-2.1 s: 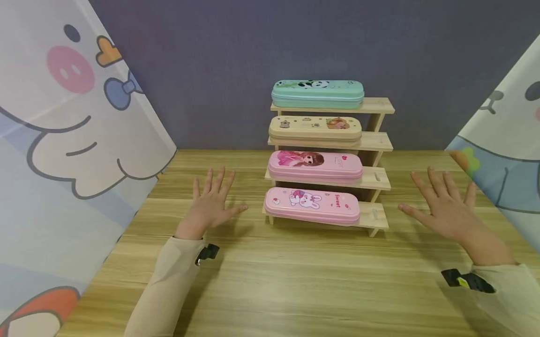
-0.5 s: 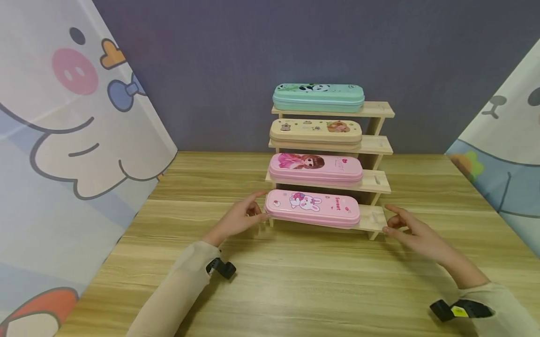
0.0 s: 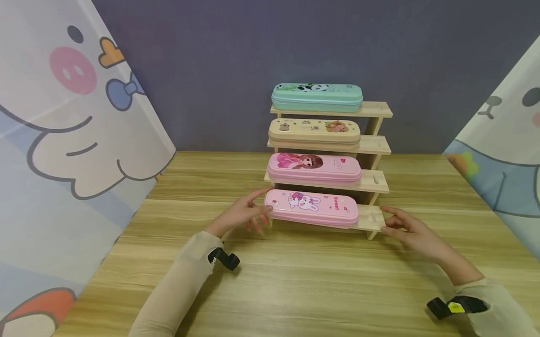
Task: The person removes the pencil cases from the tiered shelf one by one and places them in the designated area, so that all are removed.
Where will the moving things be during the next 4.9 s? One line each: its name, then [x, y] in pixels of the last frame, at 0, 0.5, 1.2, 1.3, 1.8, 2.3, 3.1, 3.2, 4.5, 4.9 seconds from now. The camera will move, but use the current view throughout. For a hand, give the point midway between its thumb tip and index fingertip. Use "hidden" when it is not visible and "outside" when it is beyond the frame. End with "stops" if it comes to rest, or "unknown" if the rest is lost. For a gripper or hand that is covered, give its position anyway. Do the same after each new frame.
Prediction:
pink bunny pencil case: [311, 207] [312, 211] [313, 214] [312, 214] [302, 214] [279, 212] [248, 214] [246, 214] [216, 196] [211, 188]
left hand: [272, 200] [271, 208] [274, 213] [274, 213] [263, 213] [238, 214] [207, 216] [205, 216] [173, 205] [172, 201]

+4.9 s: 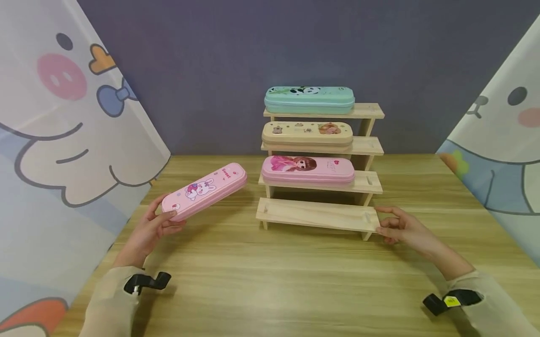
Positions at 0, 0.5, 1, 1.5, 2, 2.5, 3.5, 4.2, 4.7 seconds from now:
pink bunny pencil case: [205, 192] [199, 178] [185, 173] [178, 170] [171, 171] [164, 179] [161, 182] stops
left hand: [165, 206] [166, 196] [158, 191] [152, 189] [149, 187] [143, 191] [137, 198] [134, 200] [138, 189]

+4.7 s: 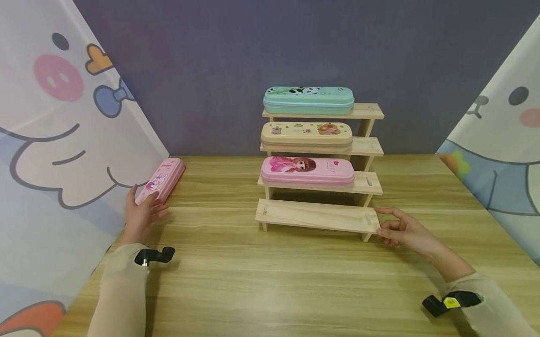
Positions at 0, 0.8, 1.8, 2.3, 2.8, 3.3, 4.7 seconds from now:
pink princess pencil case: [307, 170] [307, 170] [307, 170] [307, 170] [308, 171] [313, 177] [304, 182]
left hand: [136, 190] [184, 171] [244, 167] [263, 167] [269, 165] [273, 174] [269, 184]

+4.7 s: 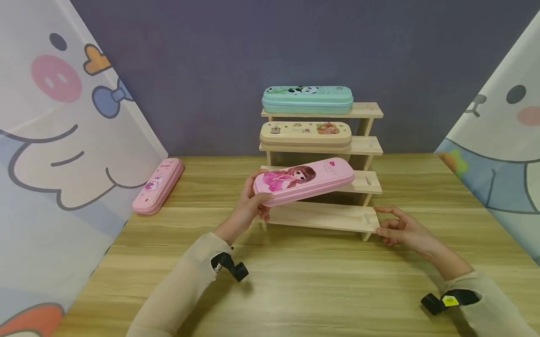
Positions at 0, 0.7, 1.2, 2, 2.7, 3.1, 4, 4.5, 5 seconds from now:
pink princess pencil case: [304, 182] [282, 177] [263, 176] [242, 175] [225, 175] [212, 171] [197, 170] [191, 172] [188, 178]
left hand: [268, 184] [244, 184] [225, 186] [203, 188] [185, 188] [171, 187] [167, 187] [165, 188] [166, 193]

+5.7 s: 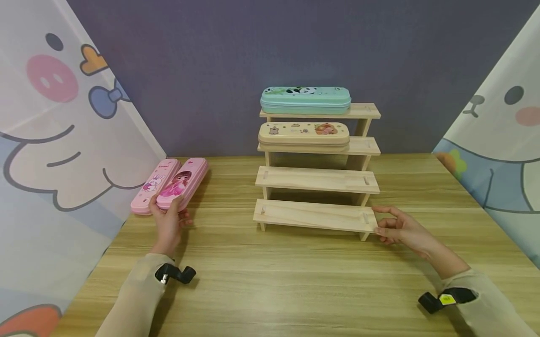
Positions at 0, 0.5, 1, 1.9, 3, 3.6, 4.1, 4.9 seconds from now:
left hand: [162, 196] [160, 199] [159, 203] [157, 201] [225, 153] [257, 133] [266, 130] [273, 136]

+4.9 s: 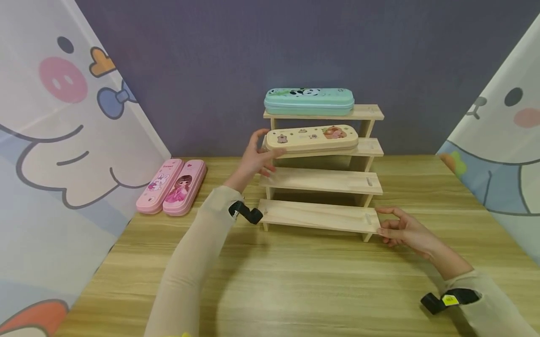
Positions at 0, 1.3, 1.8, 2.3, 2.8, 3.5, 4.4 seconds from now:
cream cartoon pencil case: [311, 139] [291, 146] [275, 154] [261, 159] [244, 158] [224, 159] [213, 170]
left hand: [276, 137] [256, 154] [241, 164] [226, 172] [211, 175] [198, 182] [190, 189]

